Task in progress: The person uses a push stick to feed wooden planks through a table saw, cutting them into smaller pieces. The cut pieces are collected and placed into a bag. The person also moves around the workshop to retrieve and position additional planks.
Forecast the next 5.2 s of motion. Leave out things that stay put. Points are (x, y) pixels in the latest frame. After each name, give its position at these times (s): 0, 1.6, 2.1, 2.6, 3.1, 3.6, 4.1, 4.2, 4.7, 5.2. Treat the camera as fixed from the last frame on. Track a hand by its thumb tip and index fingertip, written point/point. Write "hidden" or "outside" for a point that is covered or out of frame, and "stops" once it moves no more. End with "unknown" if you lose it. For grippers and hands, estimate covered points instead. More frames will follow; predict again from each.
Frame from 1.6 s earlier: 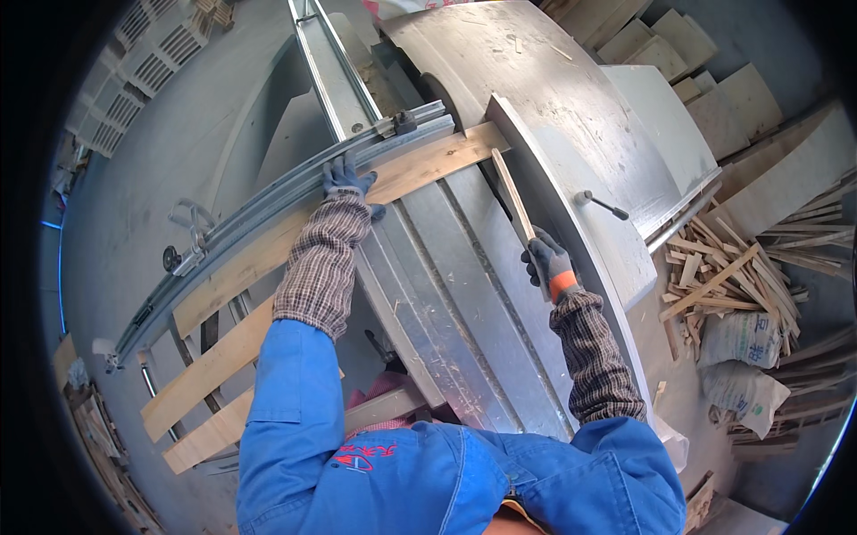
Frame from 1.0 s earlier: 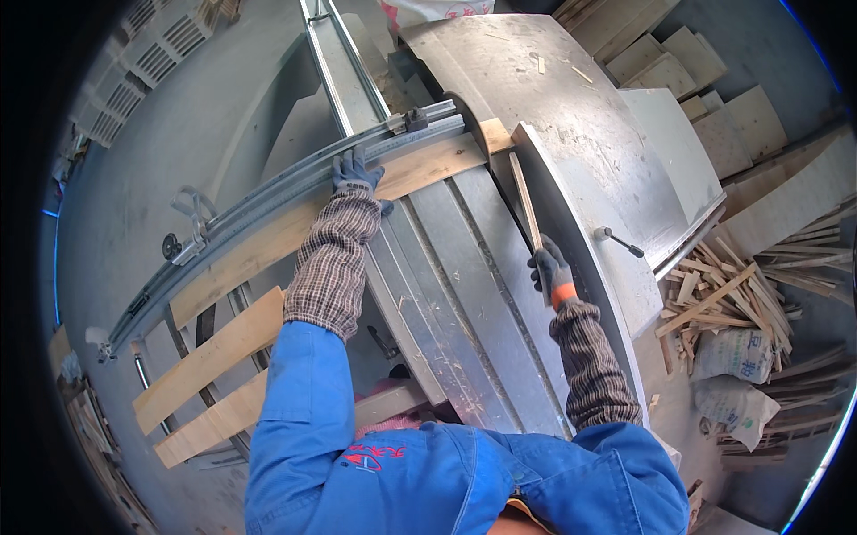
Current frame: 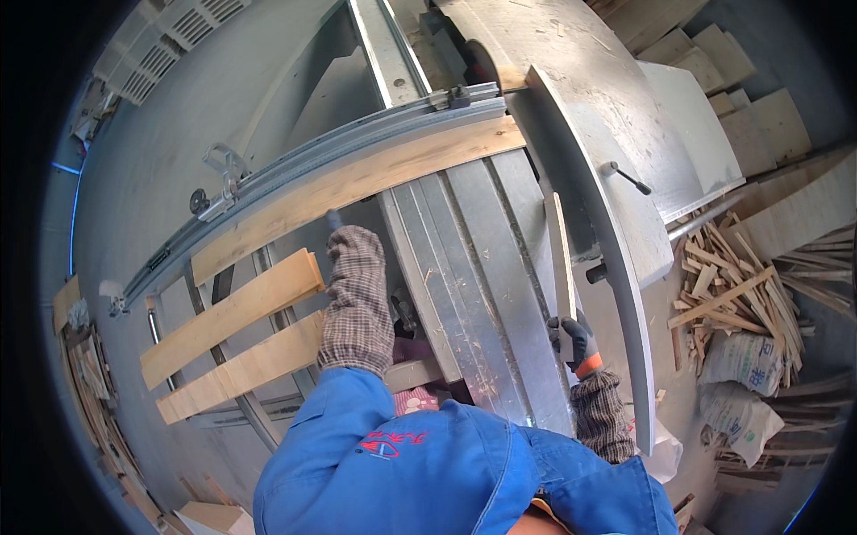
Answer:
wooden push stick: (561, 261) (565, 173) (573, 168) (575, 172) (582, 237) (580, 239) (585, 228) (585, 224) (583, 178) (582, 170)
long wooden plank: (351, 182) (389, 147) (395, 142) (394, 142) (396, 142) (376, 158) (412, 145) (410, 147) (413, 144) hidden
sliding saw table with crosscut fence: (465, 254) (475, 222) (489, 217) (486, 226) (483, 233) (481, 234) (487, 229) (487, 229) (487, 229) hidden
left hand: (340, 205)/(346, 211) (394, 172)/(376, 121) (401, 165)/(382, 117) (405, 164)/(384, 117) (408, 167)/(386, 116) (353, 185)/(356, 195) (379, 166)/(387, 174) (383, 165)/(390, 172) (415, 166)/(390, 121) unknown
right hand: (564, 319)/(560, 309) (575, 226)/(576, 211) (582, 221)/(585, 204) (582, 227)/(586, 210) (578, 299)/(586, 278) (580, 303)/(586, 283) (587, 291)/(591, 272) (589, 286)/(592, 267) (593, 237)/(594, 221) (593, 225)/(594, 210)

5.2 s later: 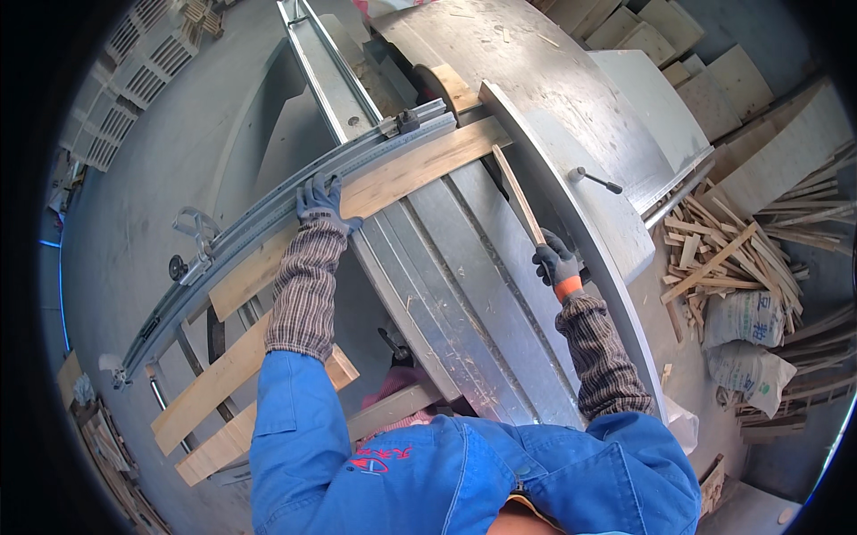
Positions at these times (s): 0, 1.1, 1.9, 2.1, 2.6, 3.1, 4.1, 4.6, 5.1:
wooden push stick: (518, 195) (519, 218) (528, 251) (530, 254) (537, 227) (524, 199) (511, 183) (529, 249) (539, 263)
long wooden plank: hidden (343, 195) (337, 209) (342, 208) (369, 199) (366, 196) (357, 184) (356, 195) (355, 200)
sliding saw table with crosscut fence: hidden (440, 251) (439, 268) (442, 271) (442, 271) (444, 267) (444, 242) (452, 248) (458, 265)
right hand: (539, 246)/(538, 231) (537, 271)/(537, 256) (545, 311)/(547, 292) (546, 312)/(547, 294) (553, 285)/(552, 269) (542, 251)/(541, 236) (529, 231)/(528, 219) (542, 307)/(542, 291) (550, 324)/(553, 306)

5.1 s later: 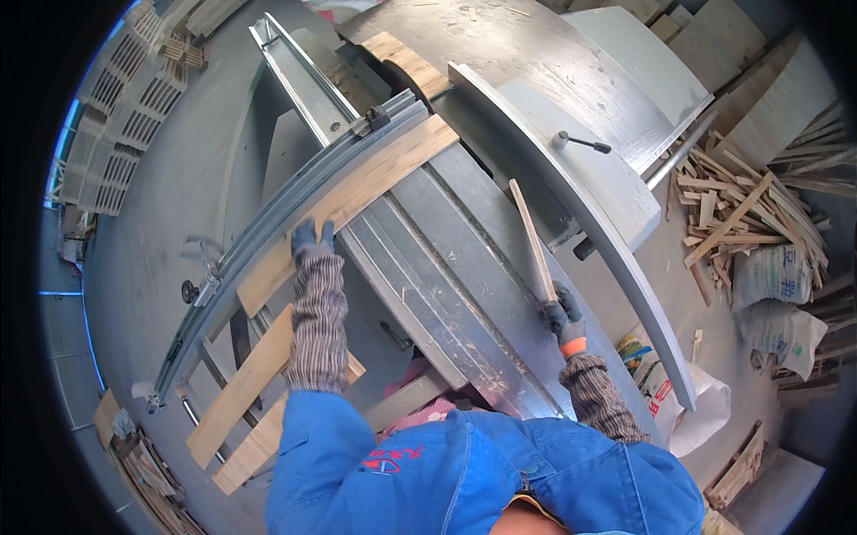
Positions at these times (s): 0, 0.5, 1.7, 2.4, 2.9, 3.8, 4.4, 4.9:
wooden push stick: (533, 241) (543, 247) (518, 224) (525, 233) (544, 242) (538, 243) (513, 201) (499, 178)
long wooden plank: (340, 201) (353, 192) (352, 181) (263, 164) (245, 103) (376, 201) (367, 195) (384, 168)
left hand: (333, 223)/(312, 218) (306, 231)/(321, 238) (311, 212)/(323, 223) (226, 188)/(236, 182) (192, 80)/(210, 70) (394, 171)/(377, 162) (404, 196)/(395, 170) (404, 177)/(376, 134)
right hand: (550, 304)/(553, 285) (554, 310)/(558, 291) (536, 288)/(536, 270) (545, 294)/(546, 275) (552, 303)/(553, 284) (554, 310)/(557, 289) (534, 263)/(534, 244) (519, 233)/(521, 217)

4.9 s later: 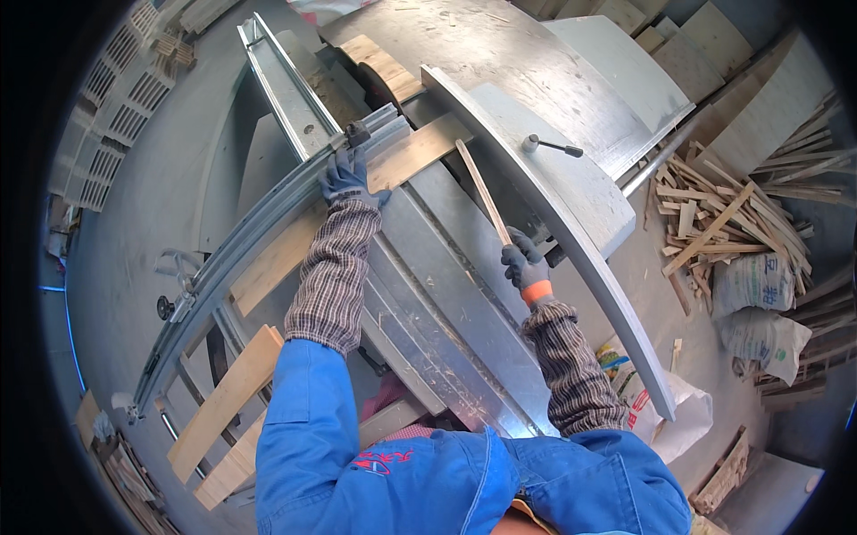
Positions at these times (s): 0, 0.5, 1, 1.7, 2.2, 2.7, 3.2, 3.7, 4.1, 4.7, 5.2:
wooden push stick: (483, 193) (480, 190) (475, 181) (479, 193) (492, 221) (486, 232) (479, 207) (476, 195) (476, 193) (474, 191) (467, 184)
long wooden plank: (367, 185) (355, 184) (353, 181) (318, 205) (319, 209) (329, 213) (343, 199) (353, 194) (352, 195) (349, 191) (342, 187)
sliding saw table with crosscut fence: (428, 265) (422, 265) (414, 256) (408, 247) (409, 266) (407, 279) (407, 275) (407, 275) (407, 275) (406, 270) (402, 263)
left hand: (387, 193)/(358, 149) (372, 203)/(342, 156) (368, 195)/(338, 150) (363, 192)/(334, 148) (356, 197)/(321, 171) (291, 248)/(300, 256) (297, 239)/(306, 248) (289, 255)/(296, 262) (292, 259)/(285, 267) (340, 226)/(306, 186) (336, 219)/(303, 182)
right hand: (505, 249)/(507, 232) (503, 245)/(504, 228) (499, 235)/(500, 217) (501, 246)/(503, 229) (515, 282)/(518, 263) (510, 293)/(512, 275) (504, 269)/(506, 249) (501, 252)/(501, 235) (501, 250)/(502, 233) (498, 248)/(499, 230) (492, 237)/(493, 220)

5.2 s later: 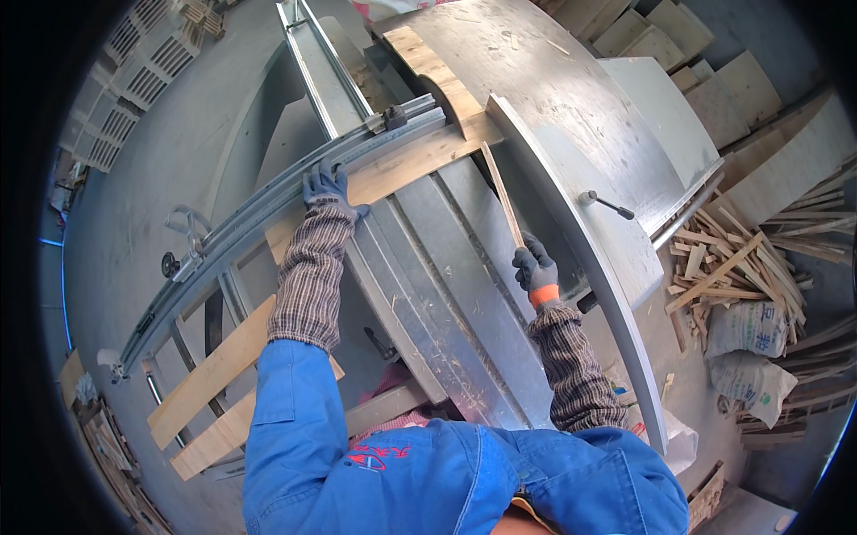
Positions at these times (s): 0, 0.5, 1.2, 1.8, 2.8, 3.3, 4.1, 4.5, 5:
wooden push stick: (502, 195) (500, 187) (510, 239) (513, 230) (508, 208) (502, 200) (488, 174) (506, 219) (515, 263)
long wooden plank: (378, 177) (368, 176) (368, 183) (372, 185) (406, 169) (402, 165) (388, 161) (394, 162) (395, 164)
left hand: (366, 207)/(338, 164) (365, 201)/(337, 159) (342, 205)/(302, 181) (299, 222)/(265, 233) (368, 214)/(345, 164) (368, 205)/(341, 161) (367, 196)/(341, 154) (369, 194)/(342, 153) (363, 205)/(341, 159)
right hand: (519, 251)/(521, 235) (514, 240)/(517, 225) (526, 303)/(530, 285) (529, 299)/(534, 278) (524, 269)/(526, 252) (520, 257)/(522, 239) (506, 227)/(508, 213) (517, 281)/(521, 266) (525, 329)/(535, 311)

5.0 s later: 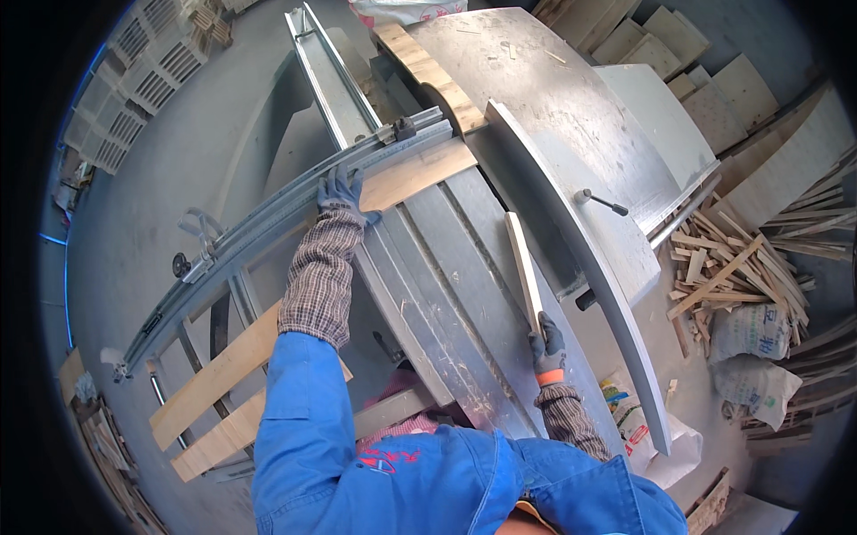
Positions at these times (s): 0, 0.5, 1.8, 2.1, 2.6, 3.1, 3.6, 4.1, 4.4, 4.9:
wooden push stick: (524, 272) (519, 321) (497, 272) (458, 222) stops
long wooden plank: (408, 177) (403, 179) (364, 142) (358, 129) (356, 126) (361, 125) stops
sliding saw table with crosscut fence: (437, 269) (436, 269) (395, 210) (389, 188) (390, 178) stops
bunch of small cut wood blocks: (410, 52) (410, 52) (410, 52) (410, 52) (410, 74) (426, 75) (438, 83) (447, 109) (446, 46) (438, 26)
left hand: (378, 216)/(356, 170) (363, 221)/(347, 186) (336, 175)/(316, 145) (328, 162)/(310, 135) (326, 161)/(306, 138) (329, 158)/(309, 133) (329, 163)/(310, 133) (328, 162)/(310, 132) (330, 159)/(309, 132) (332, 168)/(312, 130)
right hand: (534, 335)/(543, 317) (534, 385)/(545, 363) (484, 324)/(498, 319) (418, 173)/(427, 165) (407, 81)/(418, 73) (422, 84)/(440, 62) (435, 103)/(455, 71) (449, 133)/(468, 99) (439, 62)/(464, 29) (426, 38)/(452, 12)

